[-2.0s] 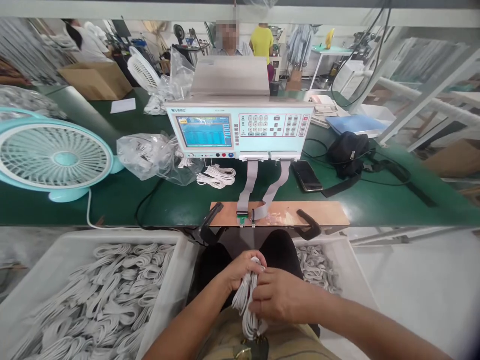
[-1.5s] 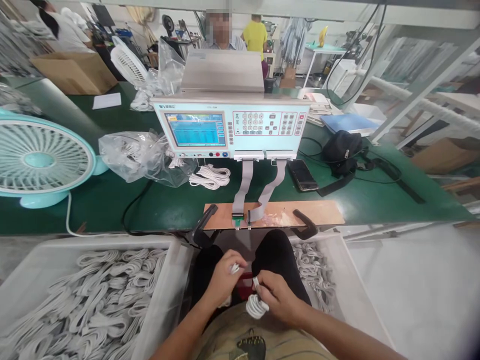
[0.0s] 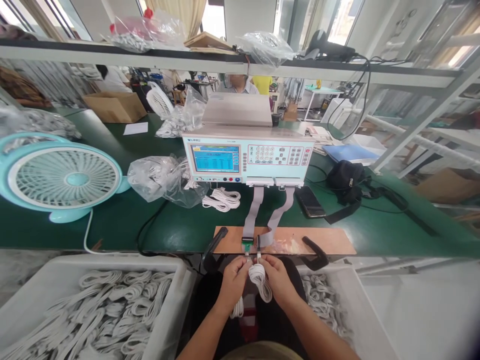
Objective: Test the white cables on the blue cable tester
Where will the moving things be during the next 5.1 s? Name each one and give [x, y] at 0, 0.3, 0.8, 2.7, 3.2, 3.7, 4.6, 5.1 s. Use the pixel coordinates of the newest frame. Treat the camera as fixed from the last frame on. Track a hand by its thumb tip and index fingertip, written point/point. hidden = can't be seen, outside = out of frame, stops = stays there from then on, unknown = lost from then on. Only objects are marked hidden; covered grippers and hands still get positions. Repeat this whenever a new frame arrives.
coiled white cable: [259, 280] [258, 279] [258, 280] hidden [254, 267] [255, 273] [254, 272] [254, 266]

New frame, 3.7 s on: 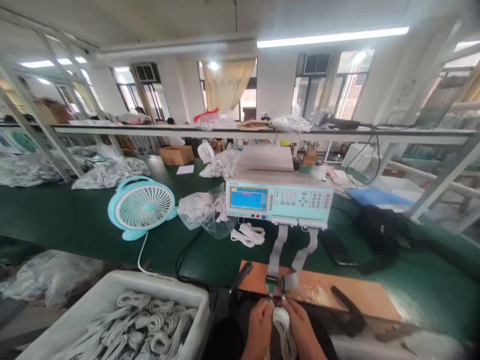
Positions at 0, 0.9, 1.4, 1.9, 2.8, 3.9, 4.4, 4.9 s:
coiled white cable: [283, 328] [281, 327] [281, 320] [280, 332] [287, 337] [282, 324] outside hidden
left hand: [276, 308]/[278, 321] [275, 304]/[274, 323] [276, 300]/[271, 320] [276, 302]/[277, 320] [279, 303]/[278, 321] [277, 300]/[274, 319] [278, 317]/[290, 327] [301, 344]/[306, 340]

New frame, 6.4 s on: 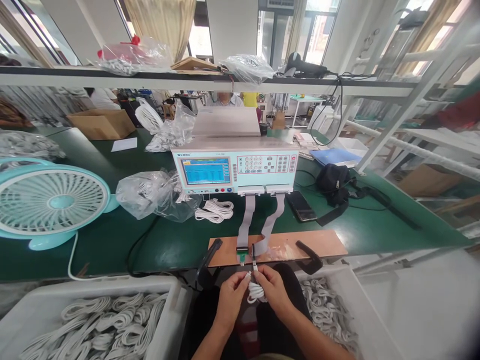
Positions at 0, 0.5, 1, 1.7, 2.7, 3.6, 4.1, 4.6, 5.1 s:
coiled white cable: [256, 291] [255, 290] [256, 292] [250, 285] [250, 287] [249, 286] [253, 287] [316, 287] hidden
coiled white cable: hidden hidden hidden hidden hidden hidden [257, 312] [268, 322] [283, 294]
coiled white cable: hidden hidden hidden hidden hidden hidden [246, 335] [254, 342] outside
left hand: [250, 276]/[252, 275] [247, 277]/[244, 291] [245, 276]/[242, 292] [242, 270]/[245, 281] [129, 329]/[122, 334] unknown
right hand: [255, 271]/[253, 278] [254, 271]/[253, 278] [253, 270]/[252, 277] [252, 267]/[248, 271] [251, 267]/[249, 266] [252, 265]/[248, 272] [254, 266]/[254, 276] [307, 286]/[308, 282] [285, 285]/[278, 296]

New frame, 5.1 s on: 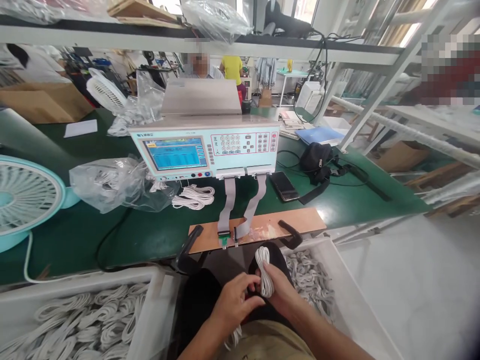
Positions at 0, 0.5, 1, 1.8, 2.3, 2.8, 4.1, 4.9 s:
coiled white cable: [264, 272] [243, 289] [244, 273] [237, 270] [235, 269] [235, 269] hidden hidden
coiled white cable: [233, 337] [235, 319] [234, 313] [218, 311] [233, 299] [223, 288] [246, 305] [239, 292]
left hand: [260, 294]/[259, 281] [241, 273]/[247, 276] [238, 263]/[241, 266] [227, 255]/[228, 267] [226, 253]/[228, 264] [225, 248]/[229, 258] [231, 262]/[238, 273] [236, 287]/[237, 284]
right hand: [266, 263]/[260, 273] [252, 283]/[249, 266] [245, 254]/[246, 263] [233, 248]/[235, 254] [233, 248]/[232, 253] [234, 250]/[230, 252] [257, 302]/[250, 300] [252, 295]/[248, 282]

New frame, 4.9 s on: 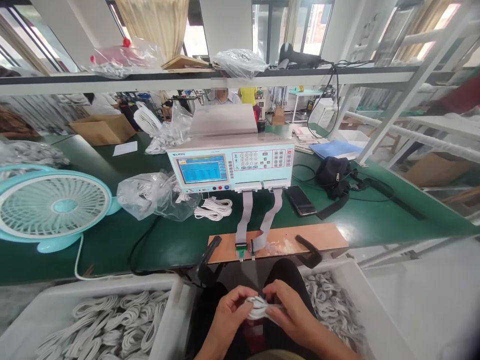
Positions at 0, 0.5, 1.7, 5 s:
coiled white cable: [257, 307] [249, 314] [252, 284] [247, 276]
left hand: [254, 301]/[255, 299] [251, 293]/[250, 305] [244, 268]/[245, 280] unknown
right hand: [270, 312]/[265, 298] [258, 309]/[255, 313] [253, 262]/[255, 269] [252, 263]/[248, 268]

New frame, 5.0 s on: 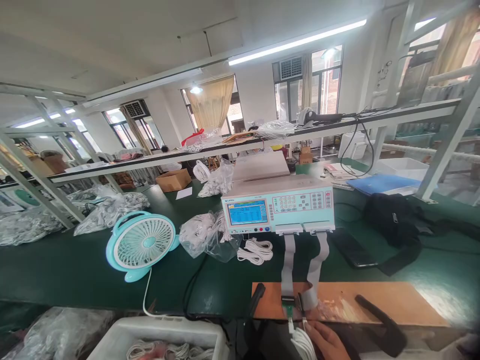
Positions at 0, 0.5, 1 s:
coiled white cable: [302, 343] [308, 339] outside
coiled white cable: hidden [299, 348] outside
right hand: [307, 324]/[302, 331] [308, 324]/[306, 335] outside

